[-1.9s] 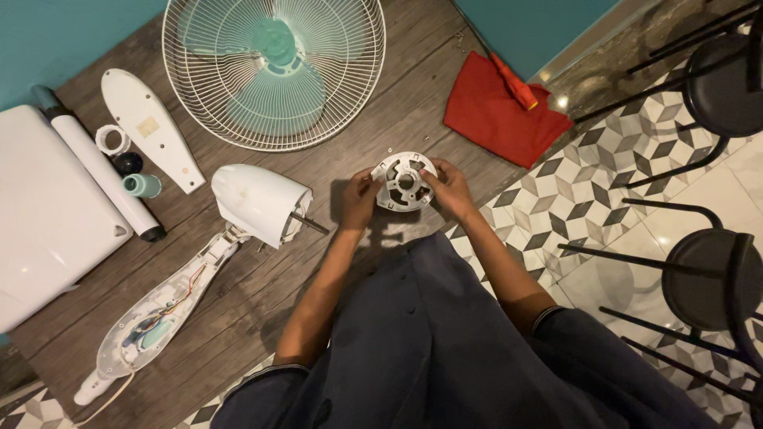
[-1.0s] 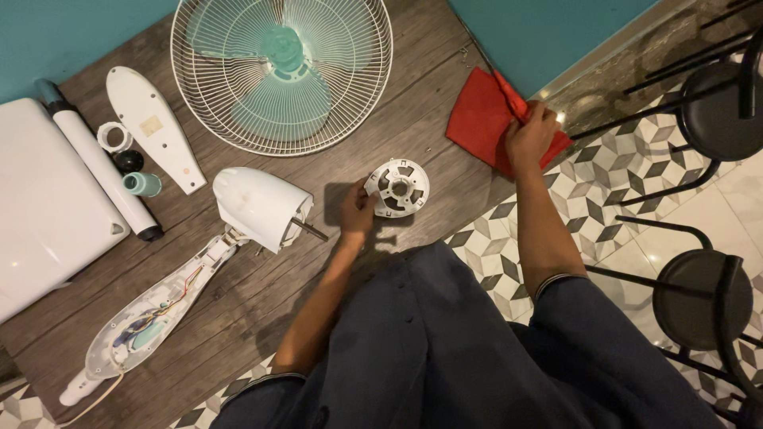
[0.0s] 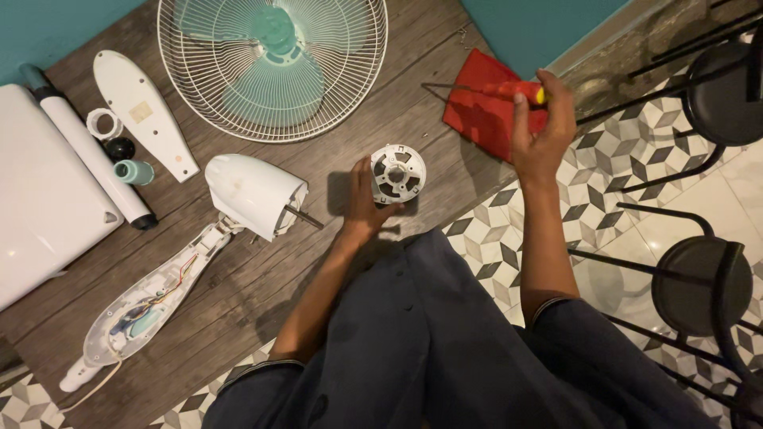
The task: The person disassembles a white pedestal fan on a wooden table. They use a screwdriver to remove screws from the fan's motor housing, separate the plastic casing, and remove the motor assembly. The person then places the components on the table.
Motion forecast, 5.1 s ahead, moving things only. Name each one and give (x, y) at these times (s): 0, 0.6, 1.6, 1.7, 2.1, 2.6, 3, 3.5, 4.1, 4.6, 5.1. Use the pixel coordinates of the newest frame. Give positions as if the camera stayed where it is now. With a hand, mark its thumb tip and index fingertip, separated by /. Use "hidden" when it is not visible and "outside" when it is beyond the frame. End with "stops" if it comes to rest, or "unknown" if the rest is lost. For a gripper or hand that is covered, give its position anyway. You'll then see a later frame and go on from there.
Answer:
round white plastic motor cover plate: (397, 174) (404, 178) (406, 180) (406, 180) (404, 178) (403, 175) (396, 163) (389, 159) (396, 161) (402, 157) (427, 154)
red-handled screwdriver: (497, 91) (486, 84) (463, 137) (458, 136) (430, 135) (448, 138) (519, 122) (530, 125) (518, 107) (525, 104) (524, 101)
left hand: (402, 208)/(368, 156) (406, 213)/(376, 160) (405, 212)/(378, 163) (405, 213)/(378, 163) (404, 212)/(376, 163) (403, 209)/(378, 162) (402, 197)/(374, 157) (396, 191)/(366, 155) (403, 193)/(367, 155) (407, 190)/(371, 152) (424, 185)/(404, 149)
right hand: (524, 94)/(541, 73) (490, 86)/(522, 54) (468, 139)/(495, 107) (462, 140)/(489, 108) (417, 144)/(440, 109) (436, 147)/(472, 113) (524, 121)/(584, 114) (577, 129)/(591, 145) (564, 113)/(546, 124) (545, 119)/(538, 116) (451, 155)/(464, 126)

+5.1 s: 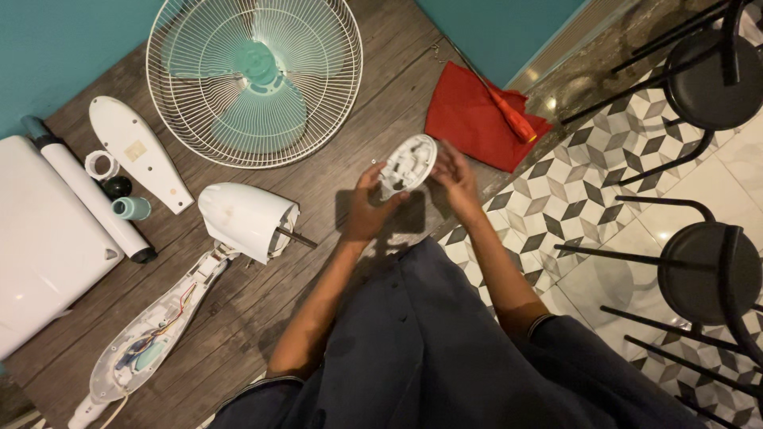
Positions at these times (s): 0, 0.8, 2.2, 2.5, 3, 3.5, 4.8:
round white plastic motor cover plate: (408, 166) (361, 193) (340, 179) (343, 175) (345, 173) stops
small metal screws: hidden hidden (368, 169) (385, 168) (407, 156) (405, 146) (393, 200)
left hand: (407, 196)/(385, 162) (334, 201)/(332, 191) (329, 195)/(314, 184) (339, 195)/(316, 177) (346, 199)/(319, 179) (349, 200)/(320, 180) (385, 203)/(386, 199)
right hand: (432, 165)/(442, 135) (387, 196)/(386, 189) (369, 172)/(367, 166) (387, 170)/(384, 165) (408, 157)/(406, 152) (406, 150)/(401, 142) (392, 202)/(392, 193)

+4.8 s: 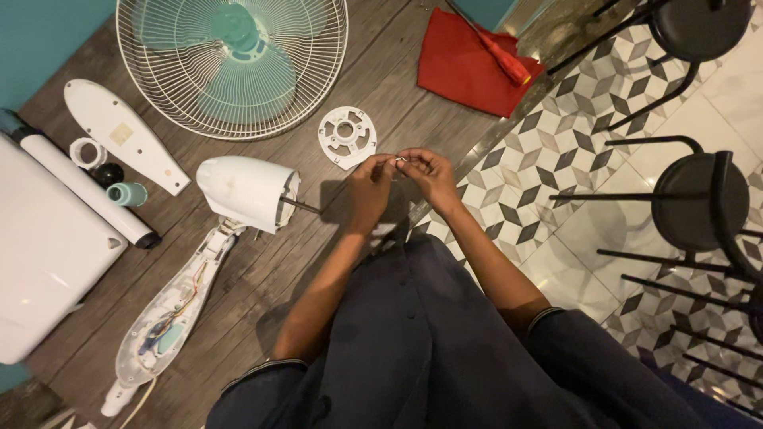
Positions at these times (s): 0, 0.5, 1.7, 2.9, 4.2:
small metal screws: (399, 158) (394, 183) (449, 4) outside outside
left hand: (392, 162)/(392, 158) (388, 184)/(390, 182) (438, 74)/(413, 49) (438, 76)/(414, 56) (436, 79)/(412, 56)
right hand: (399, 161)/(397, 151) (395, 187)/(394, 177) (446, 6)/outside (447, 9)/(448, 2) (438, 43)/(445, 11)

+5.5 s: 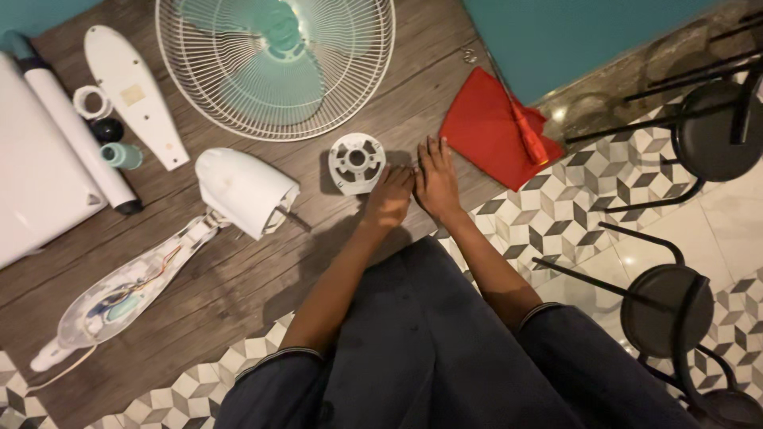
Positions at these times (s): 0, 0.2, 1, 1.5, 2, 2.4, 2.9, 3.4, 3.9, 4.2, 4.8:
round white plastic motor cover plate: (356, 162) (356, 162) (338, 158) (340, 156) (341, 172) (342, 186) (293, 184) (142, 174) (60, 158) (34, 126) outside
left hand: (409, 197)/(413, 171) (385, 206)/(389, 182) (354, 211)/(326, 172) (354, 210)/(327, 171) (360, 221)/(334, 187) (363, 227)/(332, 201) (307, 227)/(279, 208) (166, 220)/(126, 202) (89, 199)/(42, 183) (65, 167)/(21, 150) (13, 79)/outside
right hand: (414, 164)/(419, 139) (395, 175)/(400, 153) (348, 205)/(351, 168) (352, 205)/(351, 164) (355, 201)/(350, 179) (359, 212)/(356, 193) (322, 218)/(317, 192) (188, 207)/(172, 182) (105, 189)/(88, 166) (76, 158)/(61, 134) (9, 64)/outside

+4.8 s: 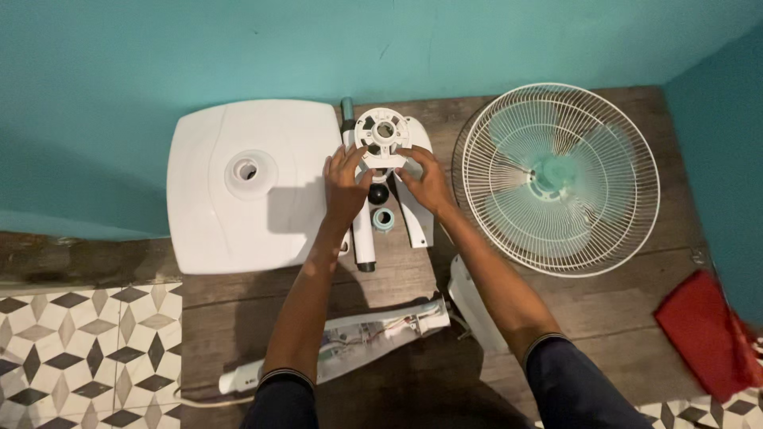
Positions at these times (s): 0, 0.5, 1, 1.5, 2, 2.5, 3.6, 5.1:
left hand: (372, 172)/(365, 148) (376, 159)/(369, 138) (374, 158)/(369, 137) (374, 156)/(370, 137) (377, 161)/(369, 140) (375, 162)/(367, 142) (365, 171)/(356, 154) (402, 360)/(388, 331)
right hand: (396, 171)/(397, 150) (398, 159)/(398, 139) (398, 154)/(399, 135) (397, 153)/(395, 140) (398, 152)/(394, 139) (400, 157)/(411, 130) (404, 186)/(420, 157) (431, 357)/(442, 323)

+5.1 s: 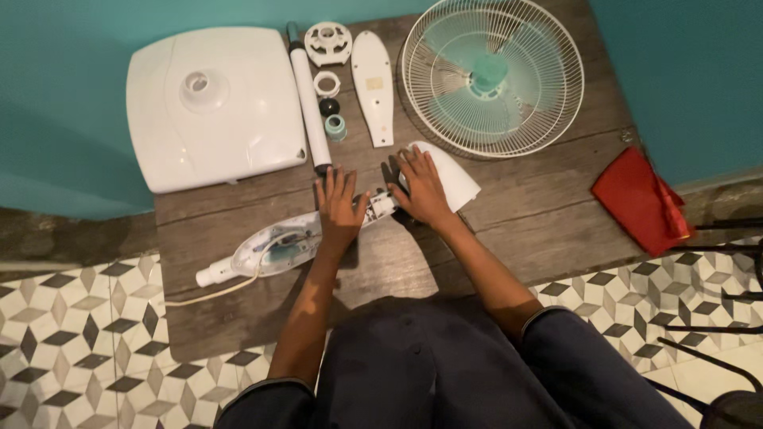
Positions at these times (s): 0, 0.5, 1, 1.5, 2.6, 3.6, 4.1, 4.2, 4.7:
white fan motor housing with attached neck: (444, 179) (433, 170) (425, 169) (430, 169) (427, 173) (419, 165) (421, 159) stops
left hand: (367, 193)/(352, 170) (381, 211)/(355, 186) (370, 217)/(357, 195) (375, 222)/(359, 197) (424, 219)/(405, 172) (404, 176)/(395, 163) (402, 162)/(394, 153) stops
right hand: (389, 184)/(395, 153) (411, 194)/(416, 153) (413, 197)/(426, 143) (416, 188)/(438, 137) (446, 162)/(451, 147) (457, 170)/(453, 147) (433, 198)/(431, 172) (429, 192)/(429, 168) (427, 178)/(425, 173)

